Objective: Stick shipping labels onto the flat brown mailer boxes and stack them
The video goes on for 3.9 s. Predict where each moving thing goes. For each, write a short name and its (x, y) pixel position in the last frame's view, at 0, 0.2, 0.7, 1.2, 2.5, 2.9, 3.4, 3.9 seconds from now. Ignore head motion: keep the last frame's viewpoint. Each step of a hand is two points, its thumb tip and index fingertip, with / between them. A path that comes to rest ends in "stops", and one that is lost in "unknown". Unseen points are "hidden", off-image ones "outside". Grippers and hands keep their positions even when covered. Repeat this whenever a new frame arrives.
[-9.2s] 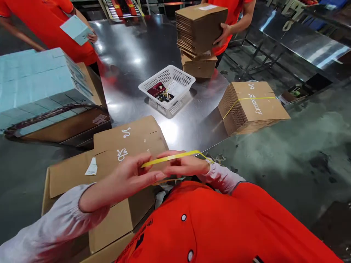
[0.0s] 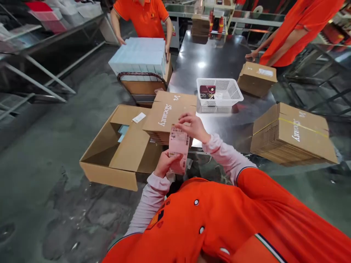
strip of shipping labels: (178, 148) (172, 138) (147, 154) (153, 117) (178, 142) (171, 141) (166, 128) (159, 110)
flat brown mailer box: (171, 113) (171, 113) (171, 113) (173, 110) (215, 127) stops
flat brown mailer box: hidden hidden hidden hidden (172, 113) (172, 113) (176, 114) (222, 111)
left hand: (182, 155)/(180, 153) (174, 151)/(174, 148) (143, 148)/(147, 148) (156, 109)/(156, 114) (174, 130)/(171, 138) (170, 151)/(173, 151) unknown
right hand: (175, 124)/(177, 125) (172, 105)/(175, 106) (165, 124)/(165, 114) (188, 122)/(194, 119) (175, 131)/(175, 132) (173, 108)/(177, 101) (184, 124)/(185, 124) (230, 120)/(239, 117)

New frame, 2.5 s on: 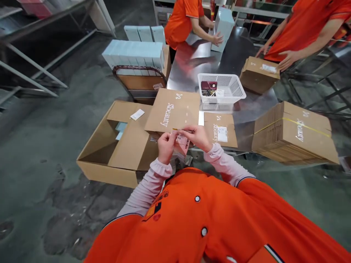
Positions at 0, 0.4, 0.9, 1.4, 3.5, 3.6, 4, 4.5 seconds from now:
strip of shipping labels: (182, 143) (173, 141) (168, 128) (162, 109) (165, 101) (169, 105) (180, 137) (176, 141)
flat brown mailer box: (173, 111) (173, 111) (178, 113) (226, 109) hidden (223, 138) hidden hidden
flat brown mailer box: hidden hidden hidden (183, 112) (218, 102) (225, 108) (222, 131) (222, 131)
left hand: (177, 132)/(175, 139) (173, 153)/(175, 152) unknown
right hand: (178, 132)/(178, 132) (174, 106)/(179, 99) (187, 123)/(187, 123) (235, 119)/(243, 116) (232, 118)/(235, 114) (233, 121)/(240, 118) (182, 140)/(180, 136) (176, 121)/(176, 122)

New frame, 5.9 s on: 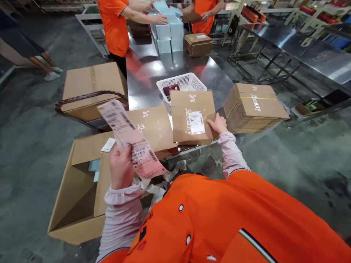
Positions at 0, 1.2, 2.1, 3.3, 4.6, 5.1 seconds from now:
strip of shipping labels: (131, 140) (152, 159) (156, 160) (133, 140) (157, 163) hidden
flat brown mailer box: (193, 116) (192, 127) (192, 127) hidden hidden hidden
flat brown mailer box: (152, 129) (152, 129) (152, 129) (185, 117) (195, 128) (195, 128)
left hand: (132, 143)/(132, 141) (151, 165)/(152, 166) (163, 175)/(165, 169) (134, 135)/(142, 135) (160, 177)/(162, 175) unknown
right hand: (203, 117)/(212, 112) (136, 136)/(141, 136) (145, 128)/(145, 119) (196, 124)/(206, 116) (143, 129)/(145, 117) (163, 135)/(166, 131)

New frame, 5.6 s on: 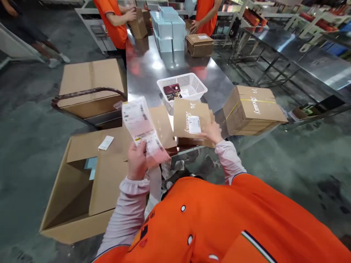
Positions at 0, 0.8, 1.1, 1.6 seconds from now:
flat brown mailer box: (192, 119) (193, 128) stops
flat brown mailer box: (160, 126) (160, 126) (160, 126) (149, 130)
right hand: (192, 133)/(200, 122) (147, 135)/(148, 134) (144, 128)/(145, 114) (164, 135)/(165, 133)

